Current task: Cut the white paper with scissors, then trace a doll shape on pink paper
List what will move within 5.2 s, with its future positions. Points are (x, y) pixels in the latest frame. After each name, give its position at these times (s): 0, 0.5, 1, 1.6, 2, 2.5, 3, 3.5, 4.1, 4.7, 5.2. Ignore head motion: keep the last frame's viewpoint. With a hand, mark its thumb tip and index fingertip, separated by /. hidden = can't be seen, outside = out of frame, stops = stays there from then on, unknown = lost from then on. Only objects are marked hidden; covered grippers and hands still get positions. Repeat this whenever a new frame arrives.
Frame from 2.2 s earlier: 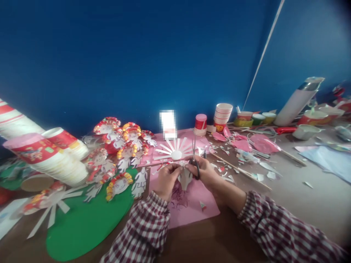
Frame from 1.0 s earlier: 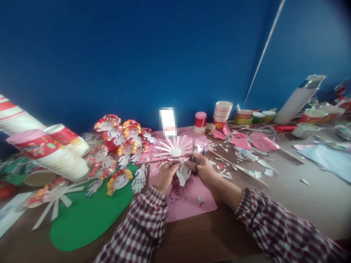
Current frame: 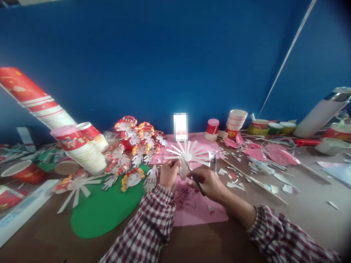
white paper doll cutout: (184, 169) (184, 169) (185, 172) (184, 170) (186, 171) (187, 171) (187, 172) (188, 172) stops
left hand: (181, 160)/(182, 162) (180, 160)/(181, 161) (185, 161)/(185, 162) (184, 160)/(185, 163) (186, 161)/(186, 163) (188, 162)/(187, 164) (189, 161)/(187, 164) (190, 162)/(188, 165) stops
right hand: (188, 184)/(188, 180) (189, 182)/(190, 182) (190, 180)/(197, 183) (190, 179)/(193, 179) (190, 177)/(197, 180) (192, 179)/(195, 177) (196, 177)/(195, 176) (198, 177)/(196, 177) (196, 177)/(197, 178) (195, 177)/(196, 179) (193, 179)/(194, 179)

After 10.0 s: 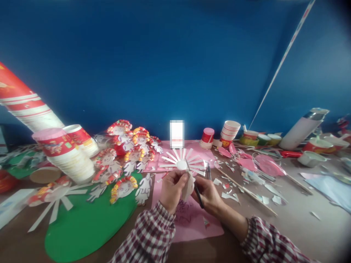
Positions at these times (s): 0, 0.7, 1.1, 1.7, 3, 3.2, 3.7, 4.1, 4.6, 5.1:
black-handled scissors: (194, 183) (194, 183) (193, 182) (201, 174) (191, 184) (191, 179) (192, 183) stops
white paper doll cutout: (188, 186) (188, 186) (185, 183) (187, 184) (178, 176) (180, 175) (182, 180) stops
left hand: (188, 173)/(187, 176) (189, 173)/(187, 176) (185, 172)/(185, 174) (189, 176)/(189, 177) (177, 167)/(175, 165) (180, 169)/(178, 168) (183, 172)/(183, 171) stops
right hand: (188, 192)/(192, 192) (189, 191)/(192, 192) (188, 189)/(190, 190) (193, 180)/(193, 173) (186, 189)/(188, 193) (187, 186)/(188, 189) (187, 192)/(187, 191) (186, 191)/(190, 193) stops

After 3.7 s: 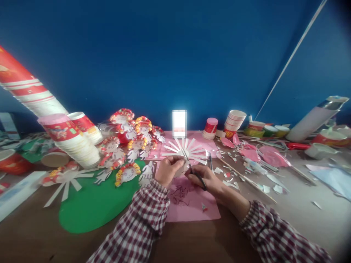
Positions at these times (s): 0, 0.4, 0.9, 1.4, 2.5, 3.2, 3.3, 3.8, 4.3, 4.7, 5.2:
white paper doll cutout: (183, 167) (183, 167) (184, 167) (184, 167) (183, 167) (182, 166) (182, 166) (181, 164) (181, 157) (178, 159) (175, 159)
left hand: (185, 160)/(184, 159) (185, 161)/(185, 159) (185, 161)/(185, 160) (186, 161)/(185, 160) (185, 161)/(185, 159) (184, 162)/(183, 160) (184, 162)/(182, 159) (184, 162)/(181, 158) (174, 152)/(178, 155) (183, 160)/(182, 159) (182, 158)/(181, 158)
right hand: (188, 178)/(188, 177) (187, 177)/(191, 180) (187, 177)/(190, 179) (187, 176)/(191, 179) (187, 176)/(191, 180) (187, 177)/(193, 181) (187, 177)/(194, 181) (187, 177)/(194, 182) (189, 169)/(194, 174) (188, 172)/(190, 175) (187, 174)/(190, 177)

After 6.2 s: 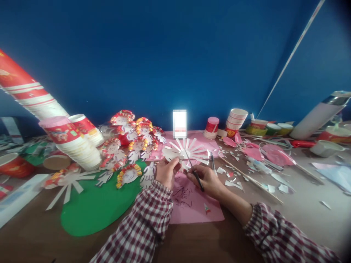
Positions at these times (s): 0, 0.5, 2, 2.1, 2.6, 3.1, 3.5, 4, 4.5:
white paper doll cutout: (173, 155) (174, 155) (178, 160) (178, 160) (177, 159) (177, 157) stops
left hand: (180, 157)/(175, 157) (182, 158)/(179, 158) (188, 161)/(184, 160) (188, 161)/(184, 160) (186, 161)/(183, 160) (185, 158)/(183, 159) (183, 158)/(181, 158) (184, 159)/(183, 159) (185, 160)/(183, 160)

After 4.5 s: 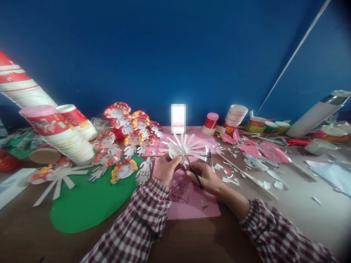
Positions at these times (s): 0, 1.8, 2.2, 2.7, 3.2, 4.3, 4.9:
white paper doll cutout: (176, 152) hidden (169, 147) (175, 151) stops

